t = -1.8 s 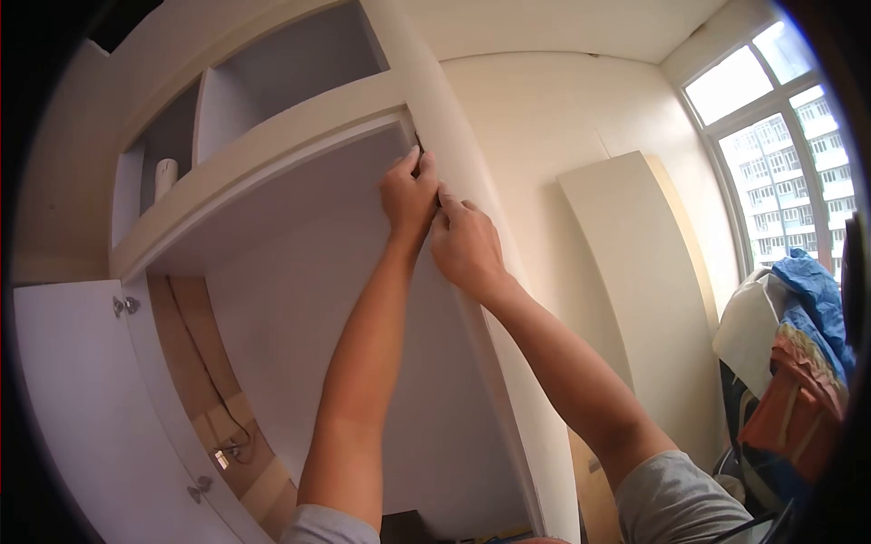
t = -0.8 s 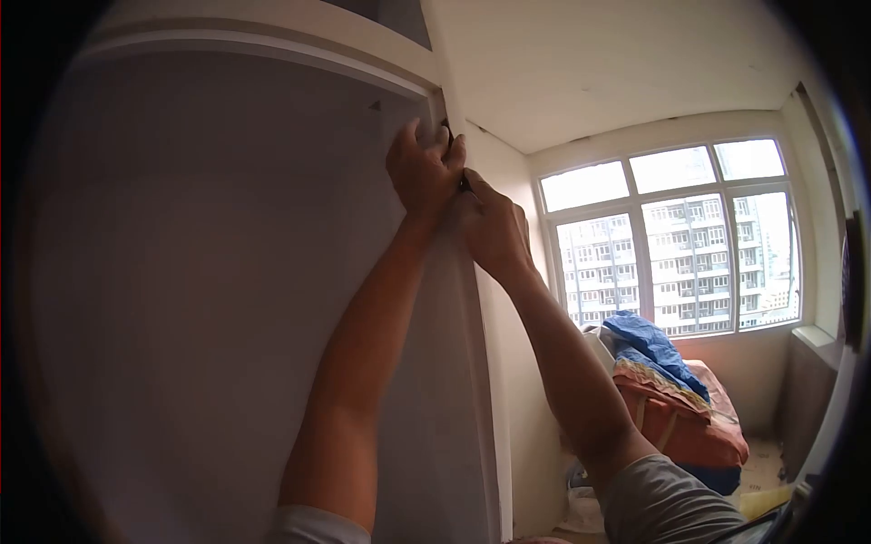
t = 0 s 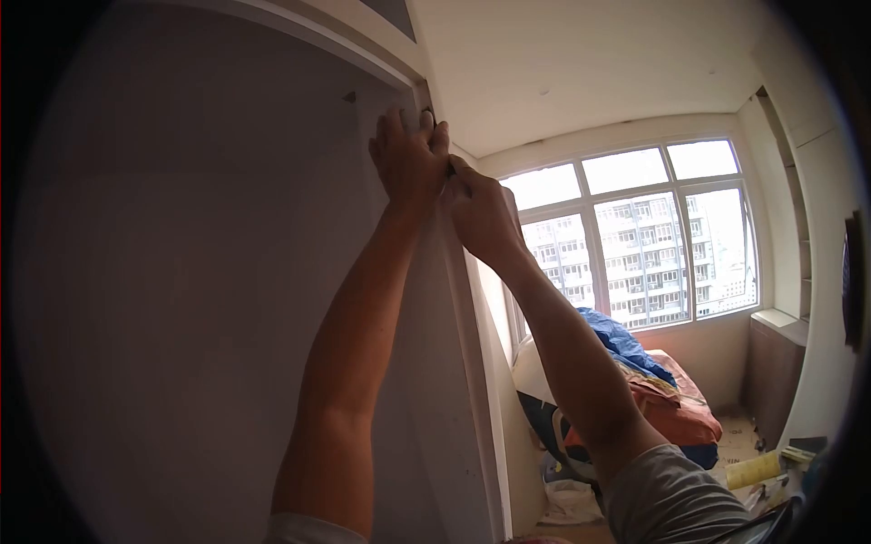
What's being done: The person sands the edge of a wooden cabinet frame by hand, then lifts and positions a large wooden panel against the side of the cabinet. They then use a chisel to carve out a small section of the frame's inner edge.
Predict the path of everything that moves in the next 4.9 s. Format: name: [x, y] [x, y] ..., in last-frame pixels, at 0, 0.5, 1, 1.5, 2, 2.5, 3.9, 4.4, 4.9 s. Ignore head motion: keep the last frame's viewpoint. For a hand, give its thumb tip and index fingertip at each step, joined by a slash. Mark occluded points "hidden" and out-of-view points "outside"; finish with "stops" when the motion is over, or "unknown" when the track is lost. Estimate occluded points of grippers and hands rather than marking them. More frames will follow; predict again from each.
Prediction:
dark steel wood chisel: [446, 158] [445, 155] [446, 152] [443, 153] [454, 147] [453, 143] [444, 135] [442, 127] [450, 150]
left hand: [444, 126]/[425, 111] [443, 121]/[425, 108] [445, 126]/[427, 113] [445, 123]/[427, 111] [455, 125]/[428, 108] [449, 122]/[426, 105] [442, 113]/[424, 97] [438, 105]/[423, 92] [445, 127]/[430, 116]
right hand: [458, 177]/[452, 157] [457, 178]/[451, 156] [458, 174]/[452, 155] [458, 172]/[453, 152] [475, 169]/[463, 152] [475, 165]/[461, 155] [461, 149]/[451, 133] [458, 141]/[443, 125] [465, 173]/[456, 155]

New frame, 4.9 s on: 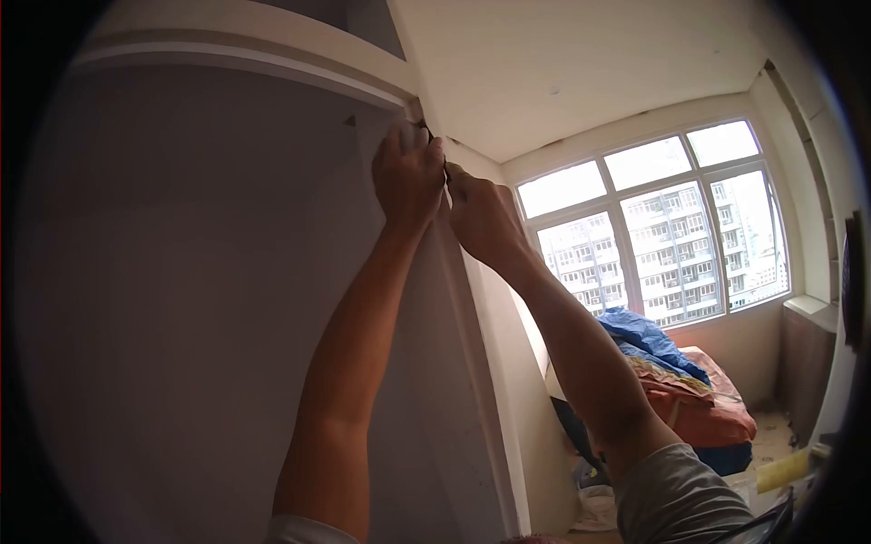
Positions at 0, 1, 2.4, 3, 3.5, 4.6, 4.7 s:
dark steel wood chisel: [444, 165] [435, 150] [434, 148] [436, 146] [437, 149] [539, 207] [541, 213]
left hand: [437, 142]/[424, 132] [431, 123]/[416, 120] [432, 119]/[415, 115] [433, 121]/[419, 120] [427, 123]/[418, 121] [416, 102]/[409, 98] [416, 103]/[408, 100]
right hand: [457, 187]/[449, 168] [447, 164]/[438, 149] [448, 173]/[442, 156] [454, 169]/[446, 161] [453, 169]/[444, 159] [550, 217]/[537, 203] [552, 224]/[539, 211]

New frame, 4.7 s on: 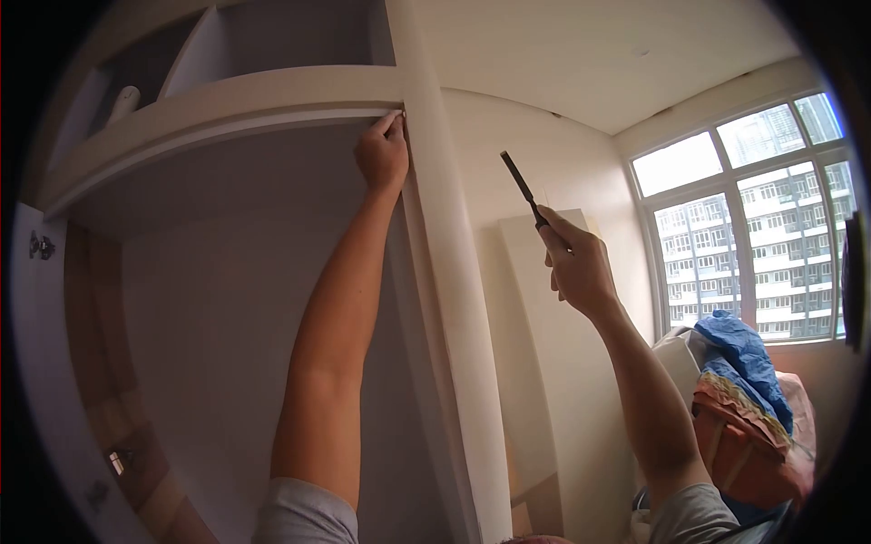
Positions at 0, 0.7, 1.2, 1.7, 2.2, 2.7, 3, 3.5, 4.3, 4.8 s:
dark steel wood chisel: [536, 214] [500, 207] [454, 191] [425, 179] [419, 171] [421, 169] [419, 165] [414, 157] stops
left hand: [397, 112]/[396, 108] [402, 133]/[399, 120] [401, 151]/[395, 147] [407, 151]/[402, 141] [422, 170]/[406, 139] [426, 165]/[402, 135] [429, 164]/[401, 131] [425, 159]/[399, 127] [425, 160]/[402, 128] [422, 154]/[398, 121]
right hand: [546, 227]/[540, 209] [514, 226]/[510, 205] [465, 211]/[463, 188] [437, 193]/[432, 177] [413, 187]/[418, 170] [417, 180]/[417, 165] [417, 177]/[417, 165] [411, 167]/[413, 155] [419, 172]/[418, 160] [417, 166]/[416, 151]

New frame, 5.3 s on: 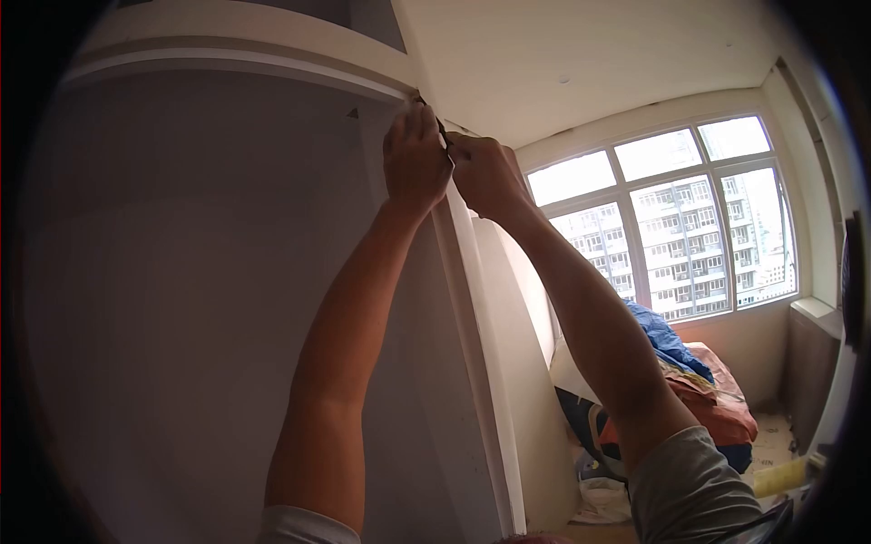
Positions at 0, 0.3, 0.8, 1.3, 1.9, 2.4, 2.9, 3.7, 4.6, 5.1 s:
dark steel wood chisel: [445, 140] [446, 141] [447, 146] [468, 140] [476, 170] [463, 156] [447, 154] [444, 153] [450, 151] [445, 144]
left hand: [438, 136]/[425, 104] [438, 137]/[424, 103] [441, 139]/[428, 110] [426, 130]/[413, 103] [415, 111]/[409, 103] [417, 117]/[400, 109] [432, 128]/[421, 122] [434, 127]/[423, 121] [438, 127]/[424, 120] [432, 119]/[420, 116]
right hand: [462, 151]/[447, 140] [458, 145]/[446, 138] [460, 151]/[449, 143] [479, 155]/[468, 146] [494, 186]/[479, 169] [480, 181]/[465, 162] [462, 173]/[456, 168] [455, 173]/[452, 170] [473, 167]/[458, 159] [465, 159]/[455, 160]

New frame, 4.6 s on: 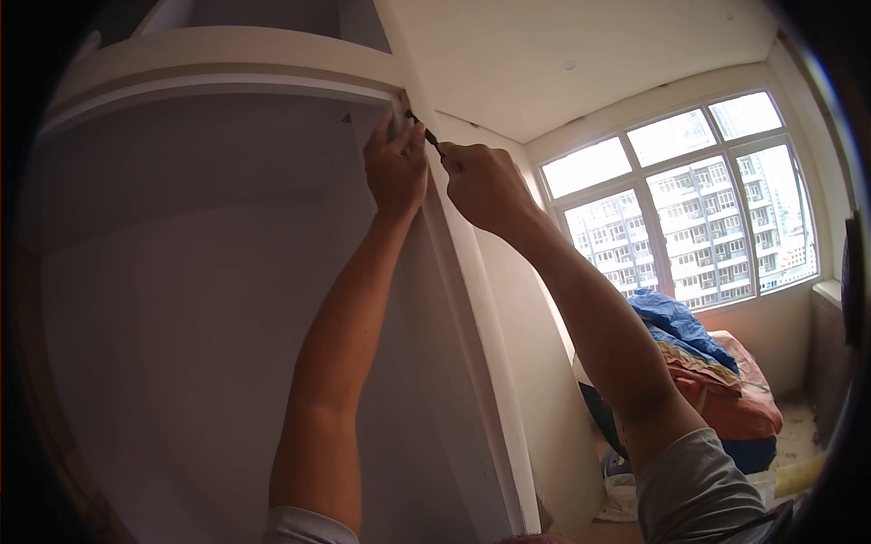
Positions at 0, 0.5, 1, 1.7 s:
left hand: [424, 125]/[411, 119] [419, 118]/[408, 115] [421, 117]/[409, 119] [417, 107]/[406, 107]

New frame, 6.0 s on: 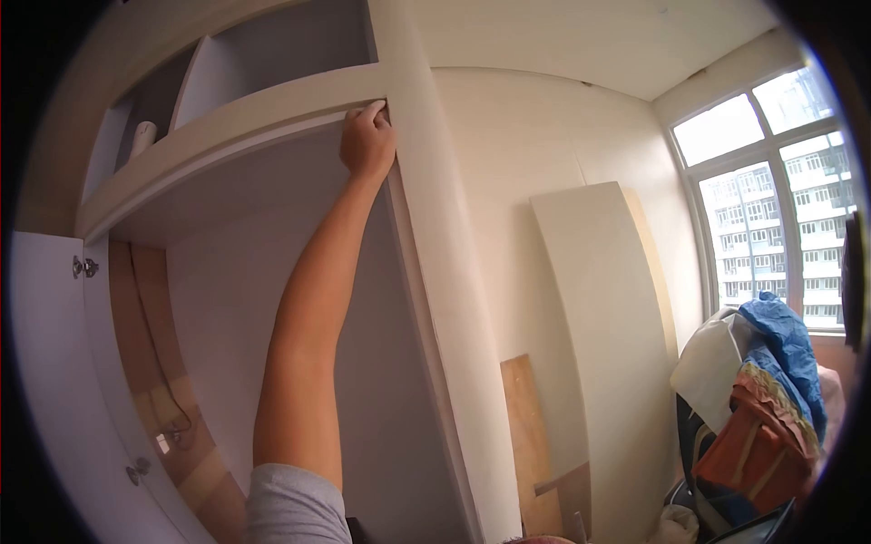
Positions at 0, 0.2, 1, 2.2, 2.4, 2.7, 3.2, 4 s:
dark steel wood chisel: hidden [581, 536] outside outside outside outside outside [524, 534]

